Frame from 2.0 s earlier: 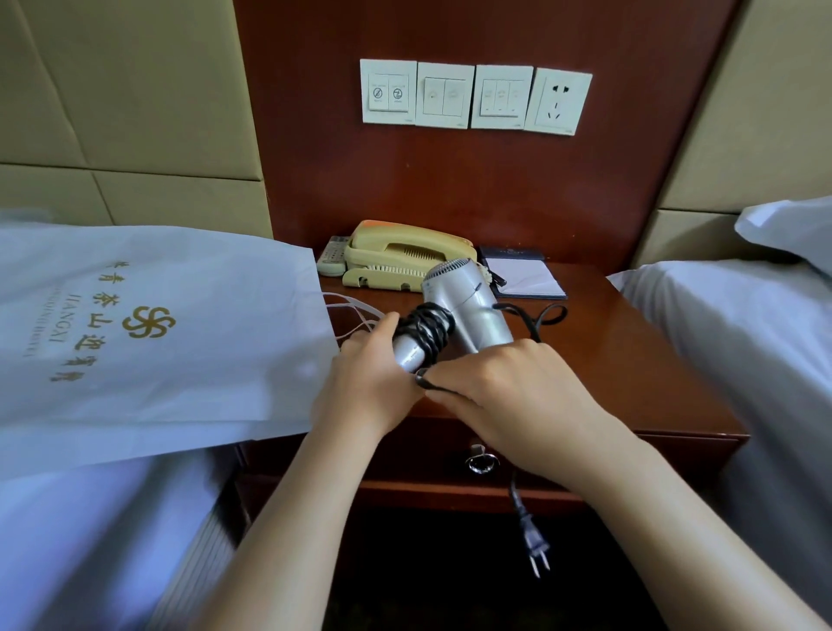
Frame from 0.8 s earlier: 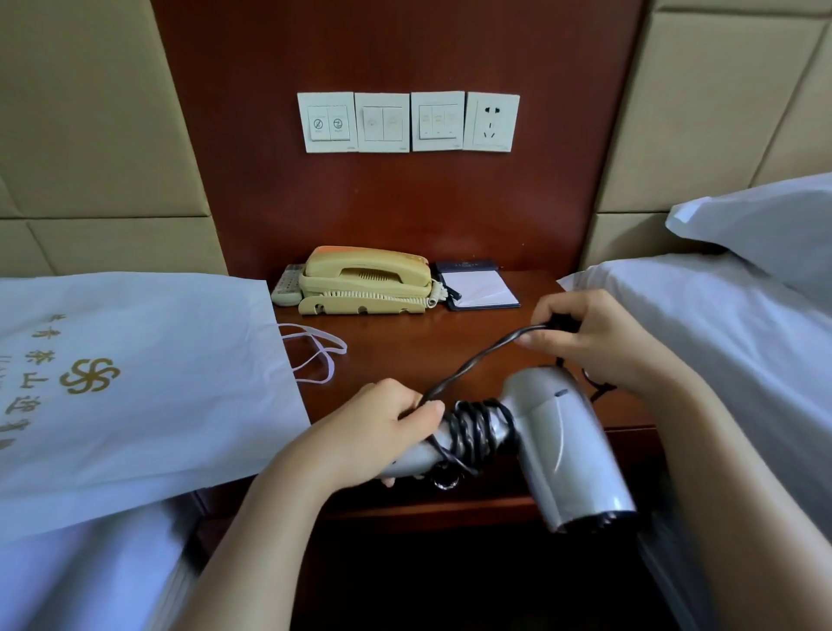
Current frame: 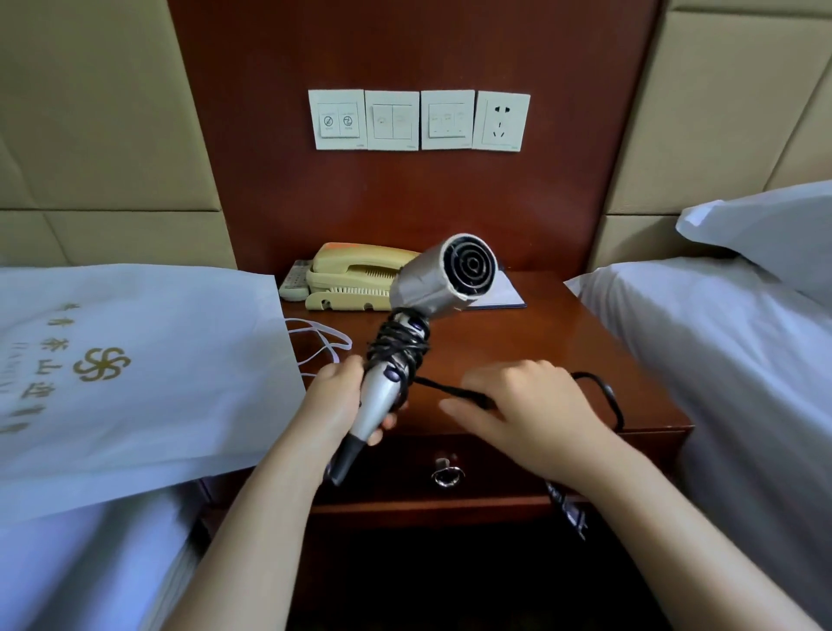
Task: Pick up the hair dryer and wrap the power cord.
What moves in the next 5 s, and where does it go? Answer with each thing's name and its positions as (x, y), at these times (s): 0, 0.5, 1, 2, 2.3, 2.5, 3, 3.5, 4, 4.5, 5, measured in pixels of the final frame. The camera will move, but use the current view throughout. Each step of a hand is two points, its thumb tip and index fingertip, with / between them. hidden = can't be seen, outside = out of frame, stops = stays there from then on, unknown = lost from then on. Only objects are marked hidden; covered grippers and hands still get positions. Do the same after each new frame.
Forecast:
silver hair dryer with black cord: (416, 312) (389, 333) (402, 350) (407, 311) (410, 300) (448, 328) (457, 353) (431, 349) (400, 339) (346, 332) (374, 338)
left hand: (364, 360)/(389, 384) (381, 366)/(419, 382) (437, 375)/(464, 385) (426, 366)/(399, 377) (404, 359)/(382, 350) (422, 375)/(412, 372) (416, 378)/(414, 388) (397, 371)/(395, 394) (363, 353)/(355, 372) (314, 354)/(313, 381) (351, 347)/(343, 371)
right hand: (436, 400)/(487, 410) (407, 361)/(436, 394) (455, 347)/(454, 370) (410, 354)/(415, 365) (447, 346)/(445, 355) (481, 321)/(498, 357) (506, 313)/(518, 355) (508, 325)/(502, 346) (494, 326)/(493, 345) (542, 336)/(580, 373) (454, 385)/(437, 374)

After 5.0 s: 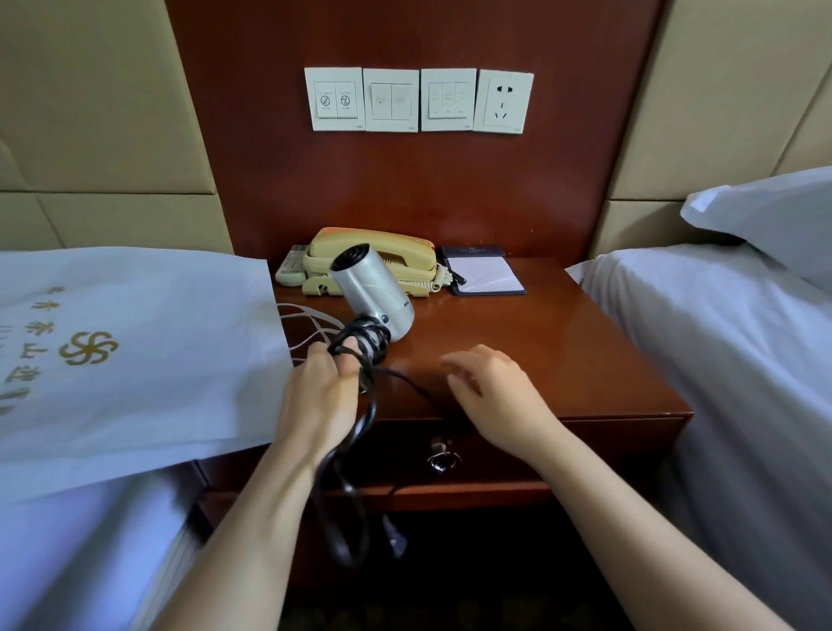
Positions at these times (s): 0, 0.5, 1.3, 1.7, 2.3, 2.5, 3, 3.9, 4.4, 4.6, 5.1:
silver hair dryer with black cord: (370, 321) (394, 317) (403, 326) (406, 333) (534, 444) (545, 451) (489, 312) (396, 305) (405, 303) (400, 294) (357, 293)
left hand: (346, 331)/(339, 355) (386, 333)/(355, 353) (358, 334)/(352, 324) (353, 348)/(361, 371) (451, 400)/(436, 441) (448, 409)/(435, 444) (424, 343)/(437, 403) (406, 346)/(390, 354) (395, 348)/(384, 343) (411, 323)/(380, 341) (342, 317)/(331, 338)
right hand: (451, 370)/(434, 359) (374, 412)/(395, 418) (449, 352)/(513, 371) (469, 358)/(520, 374) (541, 299)/(600, 335) (545, 308)/(600, 345) (529, 336)/(523, 358) (430, 336)/(445, 361) (403, 371)/(409, 393) (402, 353)/(426, 384) (444, 345)/(478, 378)

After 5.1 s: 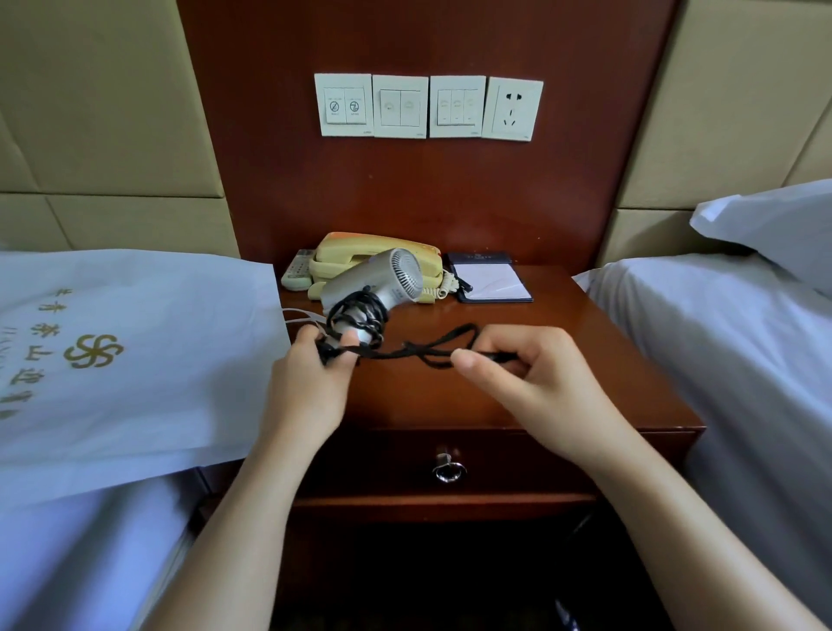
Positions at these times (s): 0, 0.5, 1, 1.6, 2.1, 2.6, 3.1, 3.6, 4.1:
silver hair dryer with black cord: (364, 301) (285, 292) (358, 297) (375, 298) (490, 398) (435, 306) (378, 303) (453, 313) (437, 353)
left hand: (348, 324)/(337, 345) (261, 324)/(261, 354) (348, 327)/(340, 354) (367, 320)/(348, 335) (417, 379)/(393, 416) (359, 334)/(364, 373) (367, 360)/(357, 370) (432, 354)/(413, 367) (382, 364)/(384, 398)
right hand: (453, 356)/(487, 390) (541, 325)/(581, 374) (450, 443)/(467, 450) (461, 366)/(499, 389) (533, 271)/(562, 318) (514, 347)/(533, 383) (419, 393)/(462, 423) (410, 337)/(419, 361) (520, 299)/(570, 339)

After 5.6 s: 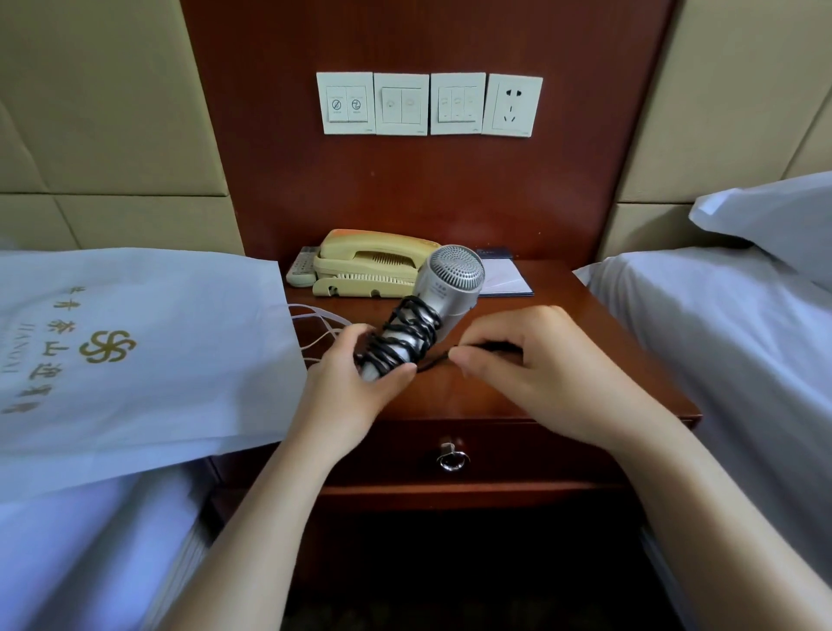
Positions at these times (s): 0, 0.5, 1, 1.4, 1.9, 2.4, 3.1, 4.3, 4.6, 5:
silver hair dryer with black cord: (422, 312) (472, 366) (460, 359) (471, 351) (533, 427) (436, 298) (382, 304) (446, 299) (397, 281) (428, 301)
left hand: (414, 362)/(384, 328) (480, 388)/(449, 359) (451, 393)/(424, 379) (454, 374)/(417, 372) (469, 403)/(448, 425) (390, 319)/(420, 389) (347, 321)/(354, 325) (387, 348)/(411, 353) (386, 315)/(406, 350) (397, 322)/(404, 330)
right hand: (447, 347)/(467, 374) (452, 297)/(459, 327) (451, 308)/(470, 344) (519, 314)/(556, 342) (559, 311)/(598, 339) (511, 343)/(521, 380) (444, 371)/(468, 391) (442, 352)/(451, 396) (426, 371)/(425, 384) (438, 370)/(439, 361)

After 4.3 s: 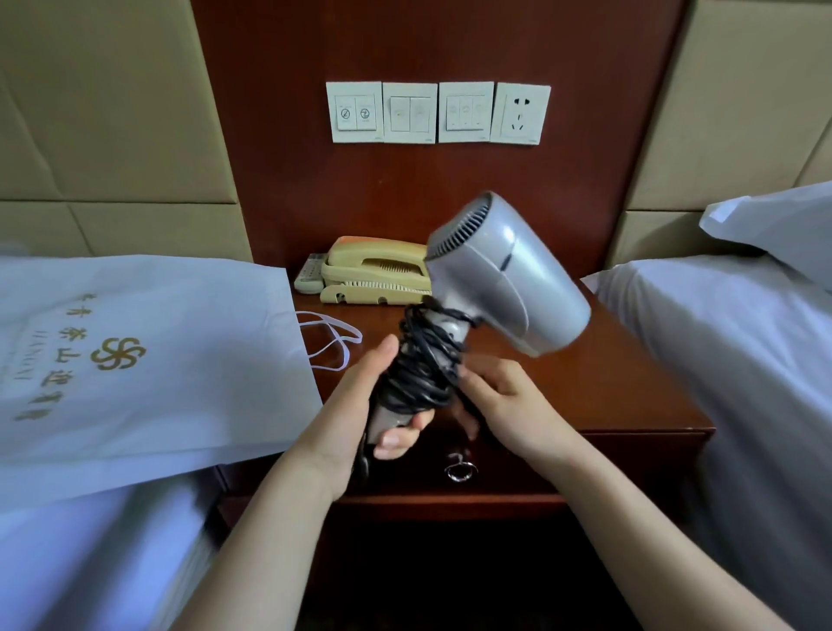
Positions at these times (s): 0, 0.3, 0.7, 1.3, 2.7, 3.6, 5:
silver hair dryer with black cord: (455, 308) (406, 291) (437, 311) (426, 298) (456, 333) (468, 342) (491, 326)
left hand: (395, 357)/(419, 363) (395, 326)/(414, 360) (405, 332)/(412, 339) (398, 332)/(441, 369) (417, 339)/(410, 354) (433, 343)/(427, 346) (440, 339)/(451, 355)
right hand: (450, 362)/(460, 407) (434, 381)/(433, 395) (447, 381)/(448, 372) (471, 344)/(478, 351) (462, 343)/(447, 358) (448, 352)/(425, 361) (451, 335)/(471, 347)

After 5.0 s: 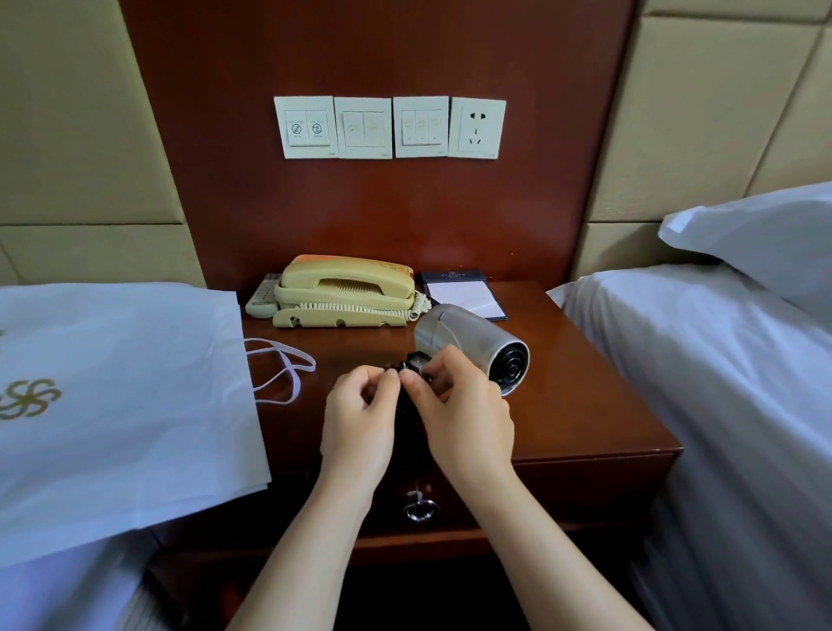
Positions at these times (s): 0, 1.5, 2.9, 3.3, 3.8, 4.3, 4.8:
silver hair dryer with black cord: (445, 351) (398, 348) (376, 365) (368, 366) (380, 375) stops
left hand: (391, 368)/(405, 384) (406, 384)/(394, 341) (365, 381)/(372, 383) (346, 382)/(359, 388) (369, 382)/(364, 359) (351, 375)/(356, 376) (358, 378)/(373, 368)
right hand: (401, 364)/(424, 375) (409, 360)/(421, 376) (365, 383)/(355, 377) (353, 371)/(346, 372) (377, 401)/(377, 355) (379, 386)/(374, 335) (378, 383)/(359, 352)

